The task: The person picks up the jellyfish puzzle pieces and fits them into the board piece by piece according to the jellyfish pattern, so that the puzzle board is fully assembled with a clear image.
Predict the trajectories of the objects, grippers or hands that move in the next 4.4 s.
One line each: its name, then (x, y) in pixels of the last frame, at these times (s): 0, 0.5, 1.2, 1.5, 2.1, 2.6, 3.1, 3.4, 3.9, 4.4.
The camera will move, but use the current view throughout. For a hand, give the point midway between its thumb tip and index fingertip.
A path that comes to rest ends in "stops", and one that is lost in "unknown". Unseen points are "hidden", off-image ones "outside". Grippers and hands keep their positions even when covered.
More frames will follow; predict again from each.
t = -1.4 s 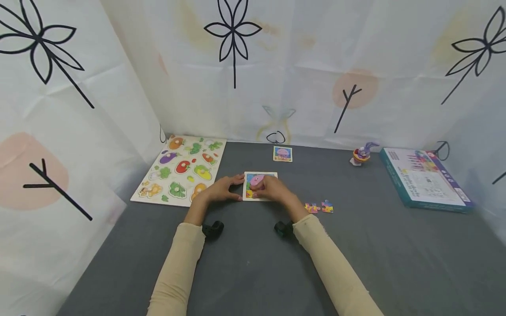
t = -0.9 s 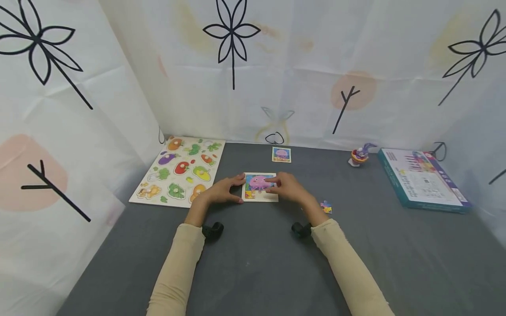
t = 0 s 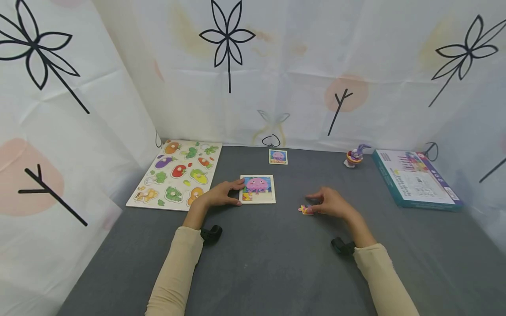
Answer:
pink and yellow jigsaw piece: (306, 210) (307, 210) (306, 209) (307, 210) (297, 199) (279, 192) (259, 196) stops
right hand: (308, 204) (310, 209) (309, 211) (308, 211) (300, 201) (281, 193) (261, 196) (258, 197) stops

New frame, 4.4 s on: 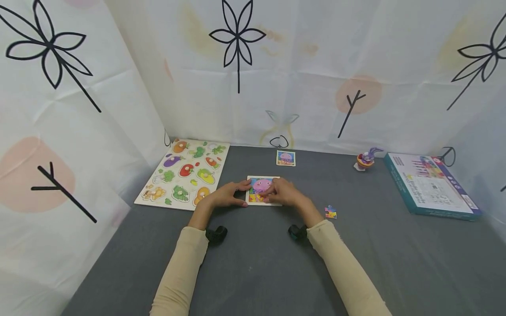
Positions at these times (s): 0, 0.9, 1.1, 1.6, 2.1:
right hand: (262, 199) (317, 205) (325, 208) (333, 214) (335, 215)

